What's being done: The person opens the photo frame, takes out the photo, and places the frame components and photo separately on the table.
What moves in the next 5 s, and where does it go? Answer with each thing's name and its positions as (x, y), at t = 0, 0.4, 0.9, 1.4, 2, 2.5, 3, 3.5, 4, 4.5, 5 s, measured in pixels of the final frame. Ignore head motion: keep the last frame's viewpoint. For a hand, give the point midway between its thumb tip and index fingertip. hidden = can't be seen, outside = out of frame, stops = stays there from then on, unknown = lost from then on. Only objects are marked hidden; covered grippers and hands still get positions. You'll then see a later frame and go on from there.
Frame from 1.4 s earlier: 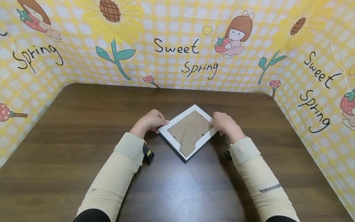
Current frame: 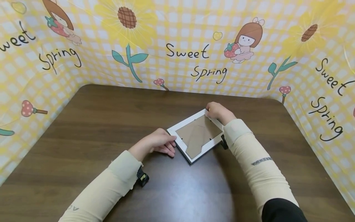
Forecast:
yellow-handled screwdriver: hidden hidden hidden hidden hidden hidden (239, 114) (212, 117) (203, 123) stops
left hand: (170, 142) (171, 140) (171, 138) (171, 134) (172, 131) (171, 131) (172, 130) (172, 135) stops
right hand: (201, 111) (201, 112) (205, 116) (210, 120) (213, 123) (216, 127) (221, 92) (224, 103) (212, 111) (211, 113) (210, 115)

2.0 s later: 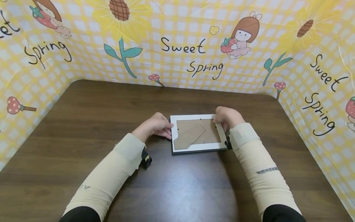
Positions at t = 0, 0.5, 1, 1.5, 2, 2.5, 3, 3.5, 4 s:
yellow-handled screwdriver: hidden hidden (235, 111) (209, 114) (199, 120) (198, 121) (197, 122) (196, 122) (194, 120)
right hand: (209, 120) (212, 123) (218, 89) (220, 100) (208, 107) (207, 110) (206, 112) (206, 111) (202, 107)

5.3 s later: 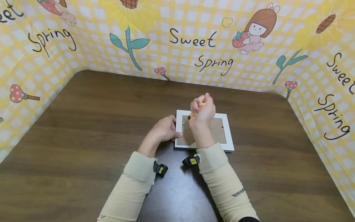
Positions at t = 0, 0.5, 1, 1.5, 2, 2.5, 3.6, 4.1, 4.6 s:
yellow-handled screwdriver: (192, 114) (201, 115) (196, 113) (189, 113) (186, 109) (206, 111) (244, 122) (241, 124) (241, 124)
right hand: (198, 100) (209, 104) (203, 98) (191, 96) (183, 94) (212, 94) (221, 112) (218, 116) (218, 116)

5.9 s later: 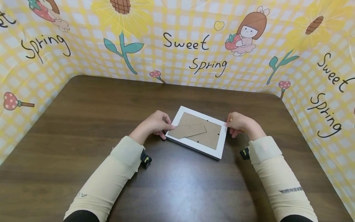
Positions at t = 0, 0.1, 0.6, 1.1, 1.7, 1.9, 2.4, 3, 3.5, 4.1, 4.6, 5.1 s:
yellow-handled screwdriver: (232, 121) (232, 121) (233, 125) (232, 128) (234, 132) (233, 131) (220, 107) hidden hidden hidden hidden hidden
left hand: (167, 127) (167, 126) (167, 125) (168, 122) (169, 119) (167, 119) (163, 133) (173, 138) (174, 136) (168, 130) (169, 127) (172, 123)
right hand: (219, 125) (220, 126) (221, 130) (222, 133) (222, 136) (223, 135) (210, 112) (196, 115) (197, 117) (199, 119) (202, 122) (204, 119)

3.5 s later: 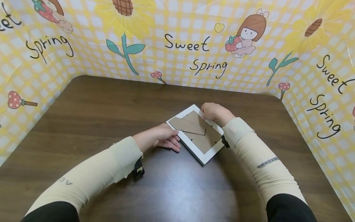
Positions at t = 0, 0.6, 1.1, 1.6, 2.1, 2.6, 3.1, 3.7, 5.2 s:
yellow-handled screwdriver: hidden hidden hidden hidden (236, 125) (224, 114) (208, 123) (205, 125) (198, 123)
left hand: (174, 136) (168, 129) (170, 127) (172, 123) (173, 123) (170, 121) (172, 124) (173, 128) (174, 129)
right hand: (197, 117) (199, 119) (202, 122) (204, 119) (213, 107) (236, 98) (220, 111) (215, 113) (206, 110)

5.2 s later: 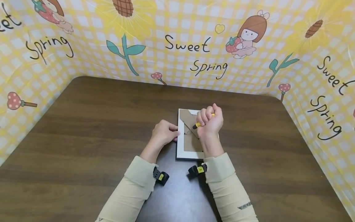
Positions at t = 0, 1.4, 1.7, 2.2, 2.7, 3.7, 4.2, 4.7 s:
yellow-handled screwdriver: (199, 124) (200, 122) (201, 124) (222, 111) (219, 101) (212, 112) (213, 111) (216, 111)
left hand: (174, 130) (173, 131) (173, 131) (170, 135) (173, 143) (175, 141) (174, 138) (173, 137)
right hand: (206, 111) (206, 108) (207, 110) (216, 96) (205, 100) (200, 112) (202, 111) (206, 113)

